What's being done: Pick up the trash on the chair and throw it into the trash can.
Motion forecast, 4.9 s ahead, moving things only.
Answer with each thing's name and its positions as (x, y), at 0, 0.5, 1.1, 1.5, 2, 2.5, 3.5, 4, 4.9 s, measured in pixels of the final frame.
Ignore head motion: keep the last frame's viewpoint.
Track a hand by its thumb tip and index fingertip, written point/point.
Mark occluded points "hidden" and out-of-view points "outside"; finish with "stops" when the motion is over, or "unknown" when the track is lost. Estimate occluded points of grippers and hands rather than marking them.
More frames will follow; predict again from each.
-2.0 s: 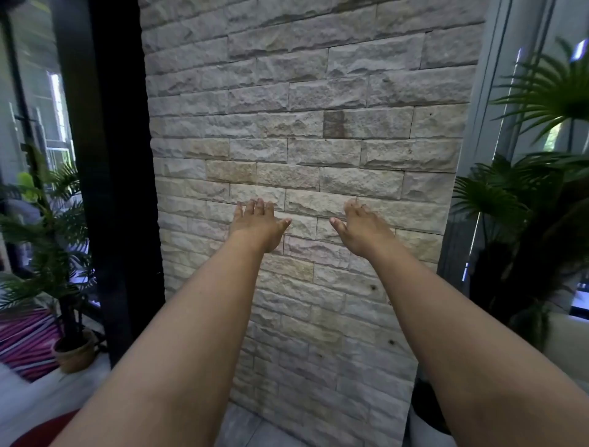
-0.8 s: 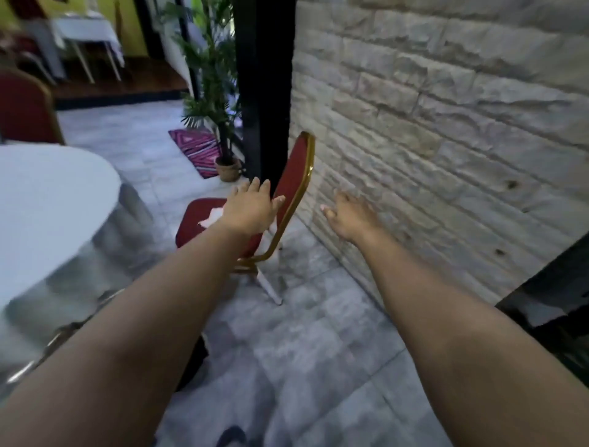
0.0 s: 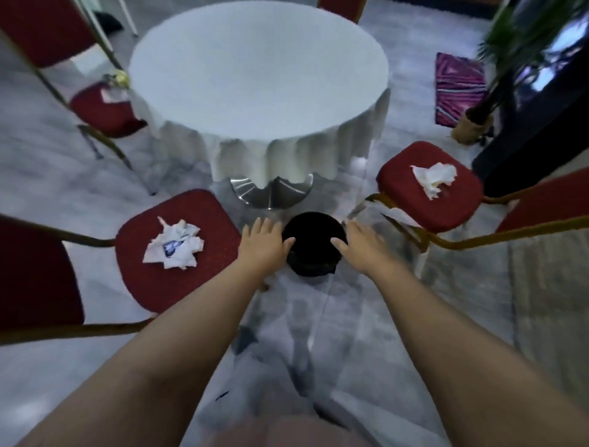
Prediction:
white tissue with blue wrapper: (173, 245) (173, 245) (173, 245) (169, 251) (176, 259) (193, 258) (306, 244) (308, 249) (300, 255)
left hand: (291, 237)/(277, 222) (197, 237)/(181, 231) (172, 260)/(144, 264) (168, 252)/(154, 270) (176, 252)/(172, 260) (190, 251)/(187, 250) (307, 227)/(304, 226) (309, 228)/(298, 231) (352, 197)/(340, 194)
right hand: (333, 236)/(347, 219) (227, 232)/(235, 209) (179, 251)/(183, 227) (171, 248)/(170, 222) (175, 253)/(175, 241) (192, 248)/(191, 238) (311, 230)/(312, 225) (318, 232)/(321, 226) (369, 198)/(377, 191)

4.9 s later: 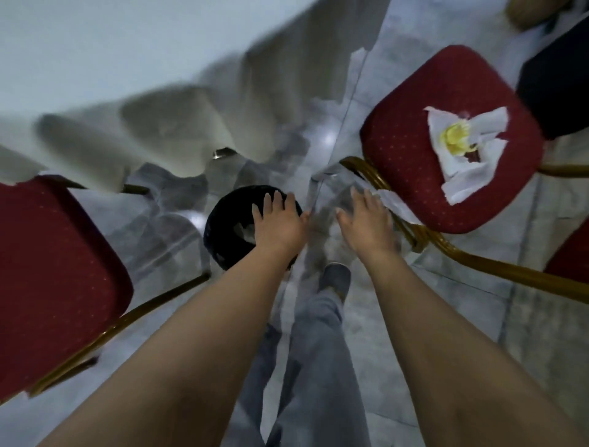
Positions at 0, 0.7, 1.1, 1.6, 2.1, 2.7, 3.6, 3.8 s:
white tissue with yellow crumpled paper: (465, 147) (465, 147) (456, 140) (450, 140) (427, 142) (308, 190) (259, 233) (252, 232)
left hand: (310, 205)/(292, 188) (464, 149)/(432, 128) (469, 132)/(435, 127) (473, 124)/(455, 135) (440, 128)/(429, 139) (307, 182)/(309, 186) (241, 229)/(242, 232) (235, 234)/(233, 237)
right hand: (346, 203)/(363, 183) (474, 151)/(515, 132) (462, 138)/(489, 124) (460, 138)/(454, 139) (434, 141)/(434, 138) (306, 189)/(311, 187) (256, 231)/(265, 214) (261, 235)/(269, 218)

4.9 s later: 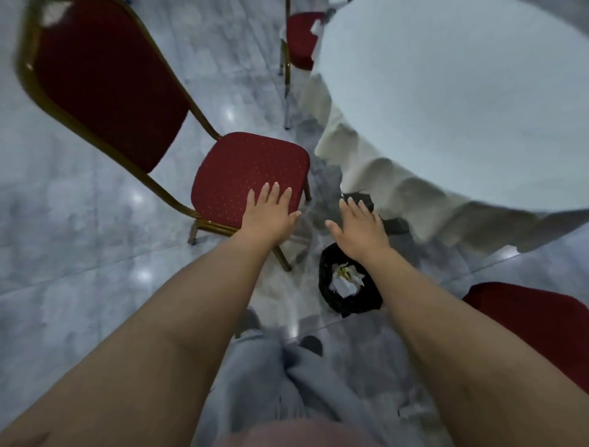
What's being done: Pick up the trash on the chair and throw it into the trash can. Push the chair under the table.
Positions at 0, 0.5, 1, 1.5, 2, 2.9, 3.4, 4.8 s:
red chair with gold frame: (212, 166) (212, 166) (212, 166) (212, 166) (212, 166) (224, 149) (227, 157) (209, 167)
left hand: (297, 207)/(287, 185) (168, 163)/(157, 137) (55, 108)/(46, 84) (28, 28)/(25, 7) outside outside outside outside/(34, 20)
right hand: (330, 219)/(343, 197) (216, 179)/(235, 158) (106, 132)/(130, 112) (75, 61)/(101, 49) (12, 17)/(57, 24) (22, 16)/(53, 11) (24, 9)/(52, 24) outside/(22, 44)

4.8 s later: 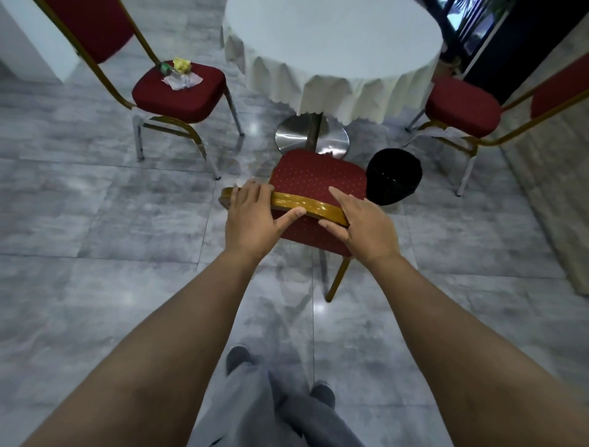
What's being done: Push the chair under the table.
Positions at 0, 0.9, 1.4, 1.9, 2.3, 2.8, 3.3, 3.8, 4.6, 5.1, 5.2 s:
red chair with gold frame: (306, 212) (323, 218) (325, 201) (327, 168) (325, 151) (325, 142) (325, 139) (329, 142) (269, 172) stops
left hand: (301, 206)/(271, 189) (344, 208)/(317, 181) (344, 175)/(322, 155) (336, 111)/(317, 99) (329, 81)/(313, 72) (326, 66)/(311, 59) (326, 62)/(312, 56) (341, 62)/(334, 58) (491, 97)/(478, 90) (566, 97)/(556, 88) (579, 89)/(569, 81)
right hand: (321, 219)/(334, 186) (389, 215)/(397, 190) (388, 182)/(394, 161) (375, 115)/(380, 104) (365, 88)/(369, 79) (360, 71)/(365, 66) (361, 69)/(366, 63) (383, 83)/(395, 80) (523, 125)/(532, 125) outside outside

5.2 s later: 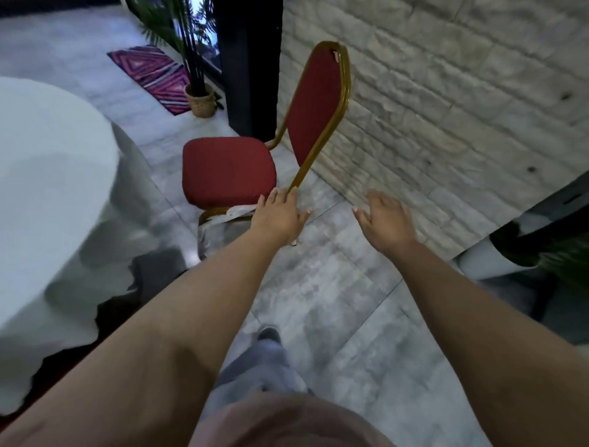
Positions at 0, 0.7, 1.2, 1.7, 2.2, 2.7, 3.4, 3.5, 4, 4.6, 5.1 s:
red chair with gold frame and wrapped legs: (260, 169) (260, 169) (260, 169) (260, 157) (249, 158) (246, 158) (237, 161) (235, 162) (222, 161) (213, 165) (199, 169)
left hand: (307, 206)/(292, 187) (338, 100)/(322, 93) (350, 75)/(331, 72) (347, 65)/(327, 62) (344, 64)/(324, 65) (344, 63)/(330, 58) (327, 55)/(312, 50) (323, 53)/(307, 49) (304, 47)/(288, 43) (299, 43)/(278, 43) (267, 49)/(248, 57)
right hand: (357, 207)/(369, 193) (367, 95)/(372, 86) (356, 55)/(354, 45) (336, 41)/(331, 34) (328, 44)/(319, 42) (326, 42)/(315, 41) (302, 37)/(292, 34) (297, 36)/(287, 33) (279, 30)/(267, 29) (278, 33)/(260, 33) (254, 33)/(235, 35)

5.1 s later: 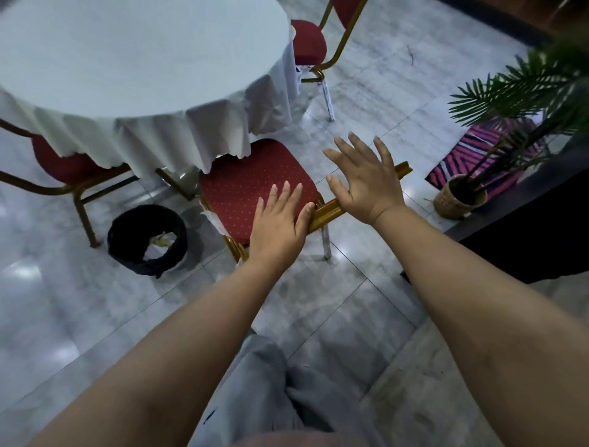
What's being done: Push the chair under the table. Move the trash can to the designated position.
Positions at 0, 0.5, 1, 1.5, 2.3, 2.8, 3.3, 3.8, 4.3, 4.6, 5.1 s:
red chair with gold frame and wrapped legs: (290, 205) (278, 183) (272, 175) (272, 174) (272, 189) stops
trash can with black liner: (147, 240) (147, 240) (147, 240) (147, 240) (147, 240) (147, 240) (147, 240) (147, 234) (135, 236) (114, 223) (95, 230)
left hand: (307, 202)/(298, 181) (271, 147)/(264, 136) (255, 128)/(250, 120) (249, 131)/(236, 119) (110, 205)/(93, 202) (50, 220)/(38, 217) (99, 232)/(84, 233) (121, 239)/(108, 247) (95, 235)/(91, 249) (68, 218)/(55, 233) (39, 210)/(38, 223)
right hand: (330, 172)/(328, 150) (296, 124)/(292, 102) (282, 108)/(275, 90) (257, 117)/(265, 100) (138, 182)/(147, 166) (95, 216)/(112, 201) (138, 225)/(153, 213) (164, 228)/(179, 216) (157, 223)/(174, 225) (148, 208)/(171, 206) (138, 217)/(153, 223)

